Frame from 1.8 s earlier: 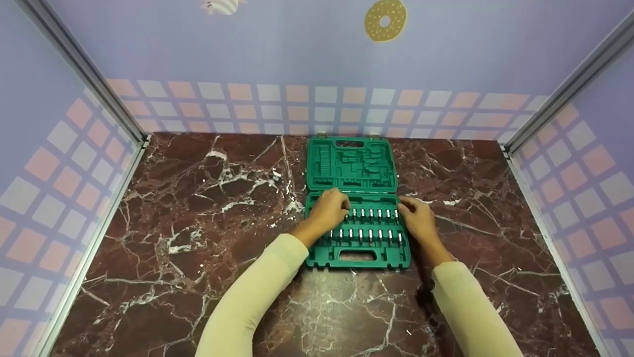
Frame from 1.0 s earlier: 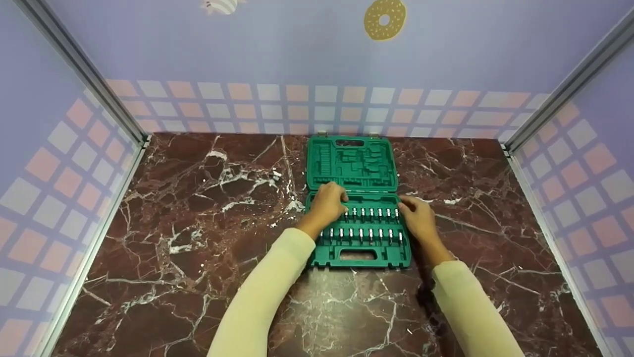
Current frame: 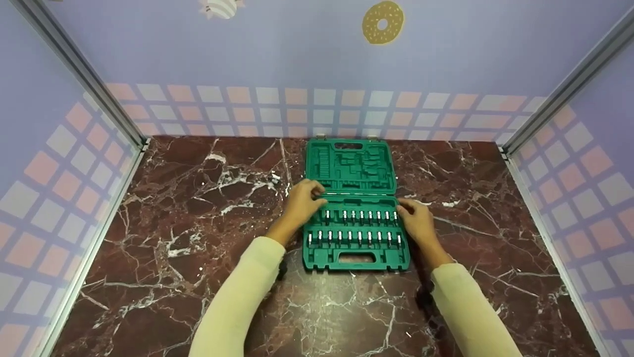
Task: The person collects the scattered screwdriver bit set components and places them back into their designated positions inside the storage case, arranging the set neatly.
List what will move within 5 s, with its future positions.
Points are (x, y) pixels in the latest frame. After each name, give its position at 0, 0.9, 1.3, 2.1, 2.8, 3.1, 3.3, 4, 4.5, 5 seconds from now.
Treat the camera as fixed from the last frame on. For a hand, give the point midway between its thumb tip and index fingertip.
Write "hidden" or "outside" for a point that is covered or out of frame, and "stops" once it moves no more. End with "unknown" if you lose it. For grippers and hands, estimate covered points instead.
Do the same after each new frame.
silver screwdriver bit socket: hidden (276, 184) (275, 182) (275, 184) (286, 185) (299, 189) (303, 192) (323, 202) (334, 209) (337, 214)
left hand: (322, 192) (280, 179) (278, 177) (275, 180) (286, 183) (297, 186) (303, 189) (322, 199) (333, 207) (338, 208)

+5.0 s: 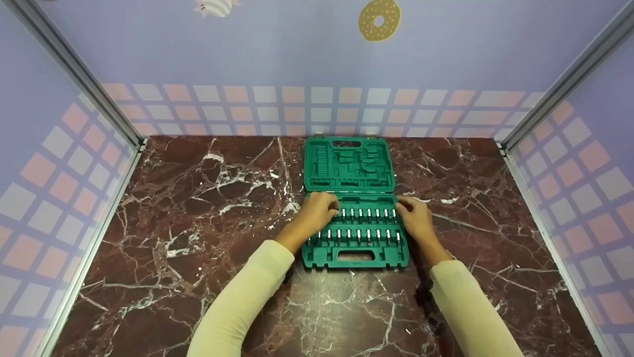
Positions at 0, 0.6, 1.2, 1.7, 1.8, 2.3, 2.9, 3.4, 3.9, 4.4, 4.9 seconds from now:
left hand: (337, 206) (334, 204) (332, 202) (337, 198) (339, 194) (317, 167) (303, 171) (304, 170) (306, 165) (306, 154) (306, 143)
right hand: (393, 196) (393, 196) (393, 196) (391, 188) (387, 185) (387, 171) (391, 174) (390, 174) (394, 169) (399, 159) (408, 145)

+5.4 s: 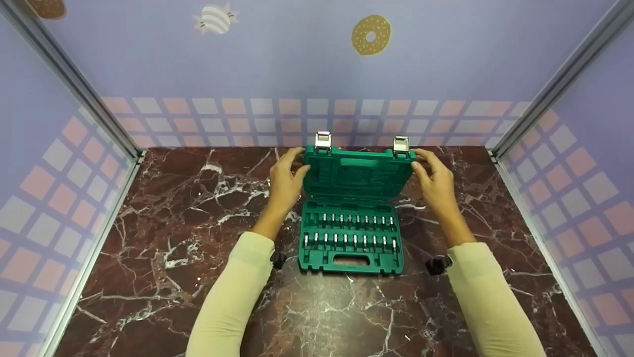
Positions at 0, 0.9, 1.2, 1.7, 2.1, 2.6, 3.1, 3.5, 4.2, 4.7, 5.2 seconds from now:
left hand: (304, 154) (303, 165) (306, 171) (301, 181) (299, 187) (300, 197) (300, 203) (302, 211) (302, 218) stops
right hand: (409, 152) (406, 164) (405, 171) (397, 182) (397, 189) (395, 200) (393, 206) (389, 212) (387, 217) stops

